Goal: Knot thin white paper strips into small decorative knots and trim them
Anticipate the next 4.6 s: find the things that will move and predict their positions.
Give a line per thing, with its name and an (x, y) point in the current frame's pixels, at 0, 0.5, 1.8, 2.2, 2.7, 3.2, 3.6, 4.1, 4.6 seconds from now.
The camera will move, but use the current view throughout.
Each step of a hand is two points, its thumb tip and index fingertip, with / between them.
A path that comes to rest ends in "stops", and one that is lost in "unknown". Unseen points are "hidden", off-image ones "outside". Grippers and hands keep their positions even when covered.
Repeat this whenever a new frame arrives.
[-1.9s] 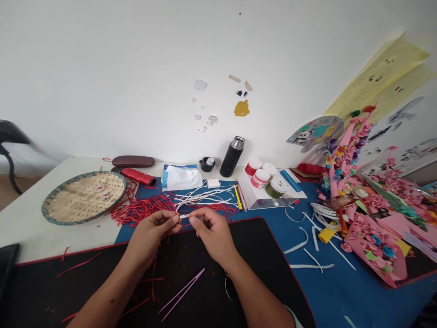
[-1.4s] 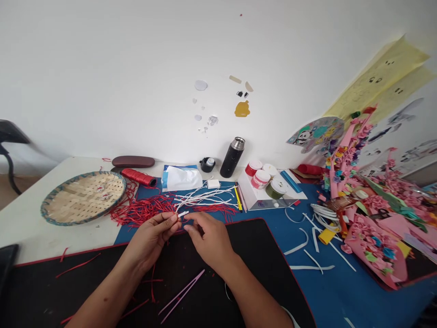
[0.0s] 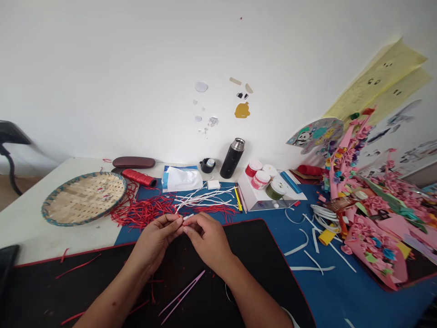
folded white paper strip with red tie: (186, 218) (185, 221) (192, 227) (194, 228) (193, 227) (191, 227) (191, 227) (189, 226) (187, 226)
left hand: (187, 220)/(180, 218) (192, 221)/(186, 223) (193, 227)/(190, 228) stops
right hand: (185, 229)/(183, 227) (187, 226)/(183, 229) (191, 219)/(190, 221) (192, 219)/(192, 220) (192, 219)/(191, 221) (190, 221)/(190, 222) (190, 222)/(194, 218) (189, 221)/(189, 221) (188, 224)/(186, 222)

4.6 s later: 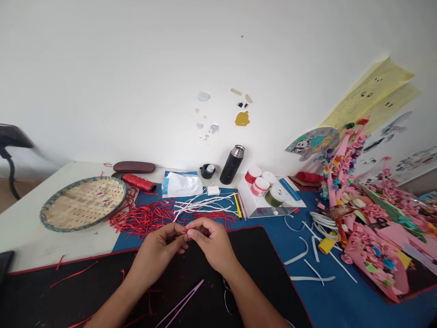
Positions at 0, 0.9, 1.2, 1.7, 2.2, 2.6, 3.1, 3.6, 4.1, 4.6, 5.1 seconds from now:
left hand: (192, 234)/(189, 238) (193, 233)/(189, 239) (192, 236)/(189, 239) (192, 235)/(188, 239) (191, 236)/(193, 233) (193, 235)/(192, 235) (193, 233)/(191, 237) (187, 226)/(184, 231) (189, 228)/(187, 232) stops

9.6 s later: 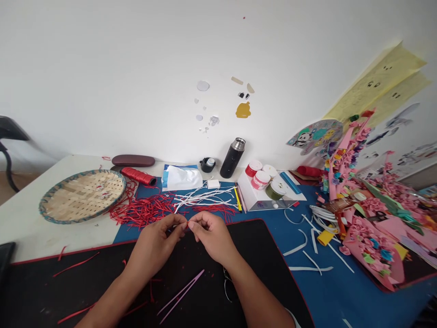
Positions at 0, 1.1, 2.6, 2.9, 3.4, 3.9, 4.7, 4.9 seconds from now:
folded white paper strip with red tie: (188, 224) (187, 225) (188, 225) (188, 224) (187, 222) (182, 222) (180, 215) (185, 223)
left hand: (186, 224)/(188, 229) (187, 224)/(189, 230) (189, 226)/(190, 233) (190, 228)/(191, 233) (188, 219)/(183, 226) (183, 214)/(177, 221) (179, 210)/(175, 216) (186, 216)/(182, 222)

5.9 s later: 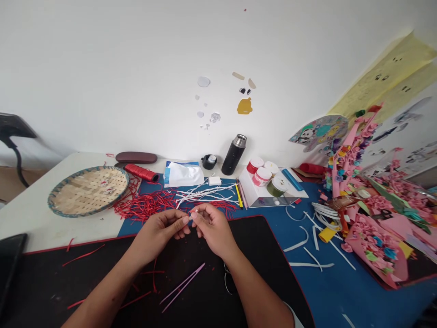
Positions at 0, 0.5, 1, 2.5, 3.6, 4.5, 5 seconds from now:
left hand: (193, 217)/(191, 226) (195, 220)/(193, 225) (193, 220)/(191, 228) (190, 218)/(188, 222) (189, 214)/(184, 217) (185, 212)/(182, 214) (186, 212)/(186, 219)
right hand: (191, 212)/(192, 214) (190, 214)/(192, 217) (194, 210)/(192, 216) (195, 211)/(193, 212) (185, 220)/(185, 220) (185, 220)/(185, 226) (185, 219)/(186, 226)

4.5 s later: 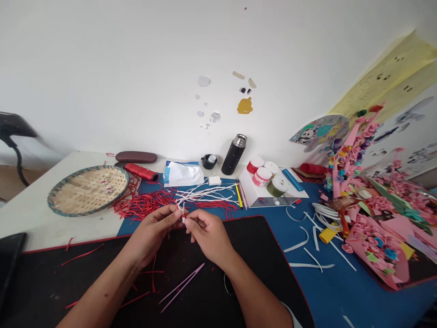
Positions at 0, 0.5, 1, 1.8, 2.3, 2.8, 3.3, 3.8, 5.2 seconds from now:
left hand: (184, 212)/(182, 214) (186, 212)/(185, 219) (188, 213)/(185, 220) (184, 211)/(183, 223) (184, 210)/(181, 222) (183, 210)/(179, 223) (182, 210)/(177, 223) (181, 209)/(176, 222) (187, 211)/(181, 224)
right hand: (185, 220)/(185, 226) (185, 219)/(185, 226) (184, 218)/(186, 225) (184, 219)/(185, 226) (184, 220)/(185, 227) (185, 220)/(185, 227) (183, 219)/(185, 227) (186, 217)/(185, 231) (190, 211)/(189, 219)

